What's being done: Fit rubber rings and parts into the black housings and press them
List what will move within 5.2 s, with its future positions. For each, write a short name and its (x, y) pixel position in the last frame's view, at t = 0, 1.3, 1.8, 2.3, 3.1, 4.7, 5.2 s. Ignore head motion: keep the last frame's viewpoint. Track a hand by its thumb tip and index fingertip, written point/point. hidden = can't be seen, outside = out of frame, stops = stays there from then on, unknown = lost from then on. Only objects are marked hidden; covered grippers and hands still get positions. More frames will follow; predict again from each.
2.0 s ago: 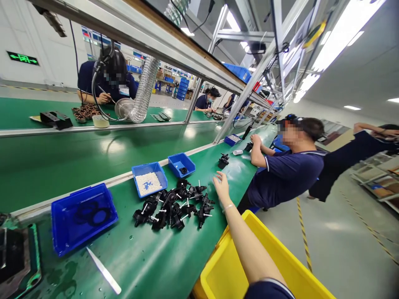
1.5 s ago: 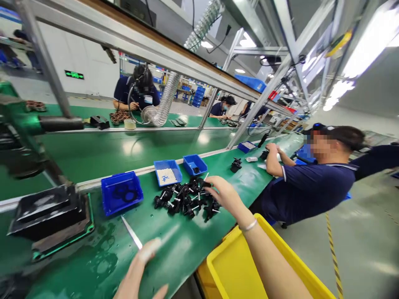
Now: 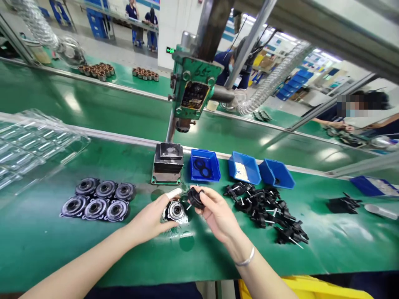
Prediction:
press lever with red knob: (248, 48) (248, 48) outside (277, 13) (250, 44) stops
round black housing: (175, 211) (178, 204) (175, 142) (175, 144) (183, 222) hidden hidden
black cover with white shaft: (195, 198) (180, 200) (176, 137) (177, 138) (186, 219) hidden hidden
left hand: (177, 221)/(180, 192) (176, 207)/(181, 188) (180, 151)/(178, 133) (181, 158)/(178, 139) (185, 233)/(187, 217) unknown
right hand: (201, 194)/(198, 191) (201, 184)/(205, 161) unknown

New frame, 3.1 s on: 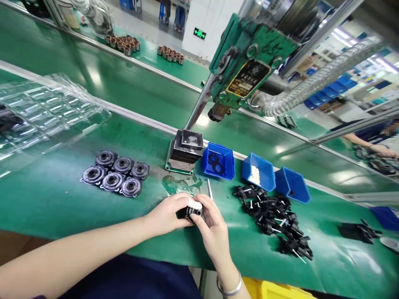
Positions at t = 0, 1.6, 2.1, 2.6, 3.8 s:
round black housing: (131, 187) (131, 187) (131, 187) (133, 187) (176, 206)
black cover with white shaft: hidden hidden hidden (319, 221) (185, 204)
right hand: (195, 214)/(196, 200) (352, 233)/(357, 235) (310, 234)/(310, 246) (327, 214)/(313, 211) (187, 209)/(185, 203)

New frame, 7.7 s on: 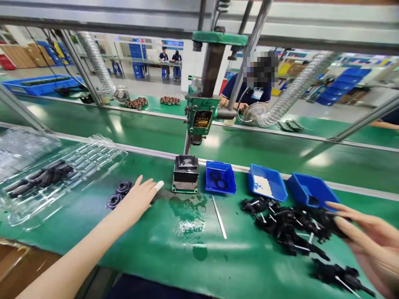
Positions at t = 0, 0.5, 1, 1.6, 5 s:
round black housing: (150, 195) (185, 222) (185, 224) (183, 223) hidden
black cover with white shaft: (334, 223) (207, 213) (184, 208) (186, 218) hidden
left hand: (147, 200)/(160, 184) (187, 232)/(187, 201) (185, 232)/(183, 202) (184, 229)/(187, 209) unknown
right hand: (341, 219)/(336, 215) (210, 210)/(213, 210) (186, 210)/(185, 205) (184, 220)/(188, 208) (367, 263)/(367, 260)

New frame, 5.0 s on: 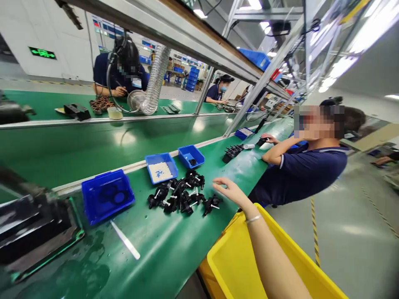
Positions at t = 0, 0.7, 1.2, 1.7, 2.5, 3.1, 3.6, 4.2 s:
black cover with white shaft: hidden hidden (93, 234) (87, 246) outside outside outside outside

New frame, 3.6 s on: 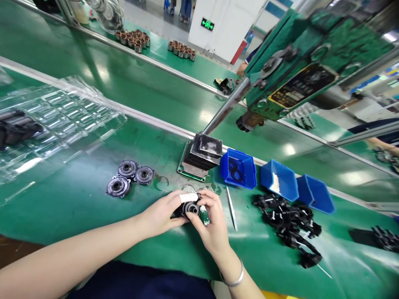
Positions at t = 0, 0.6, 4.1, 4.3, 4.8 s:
round black housing: (145, 174) (145, 174) hidden hidden (185, 207)
black cover with white shaft: hidden hidden hidden (342, 286) (330, 266)
right hand: (190, 211)/(197, 206) (189, 212)/(196, 207) (316, 280)/(312, 274) (334, 275)/(328, 273) (350, 263)/(321, 242)

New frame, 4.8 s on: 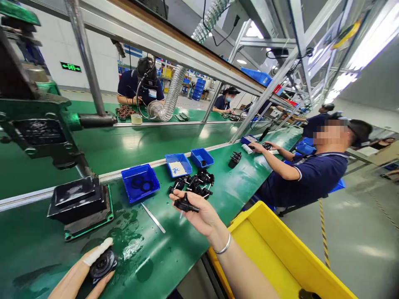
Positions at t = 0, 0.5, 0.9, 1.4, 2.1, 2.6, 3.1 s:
round black housing: (103, 263) (103, 264) (103, 266) (104, 261) (102, 264) (92, 268) (90, 266)
black cover with white shaft: (186, 204) (147, 212) (137, 220) (128, 219) (88, 252) (100, 257) (97, 259)
left hand: (109, 271)/(109, 241) (107, 272)/(109, 244) (107, 273)/(107, 243) (106, 272)/(99, 237) (109, 271)/(98, 239) (104, 273)/(100, 245) (102, 271)/(102, 250)
right hand: (188, 194)/(180, 193) (153, 203)/(146, 200) (139, 224)/(142, 218) (135, 209)/(134, 213) (91, 251)/(96, 245) (94, 266)/(96, 250) (93, 267)/(98, 237)

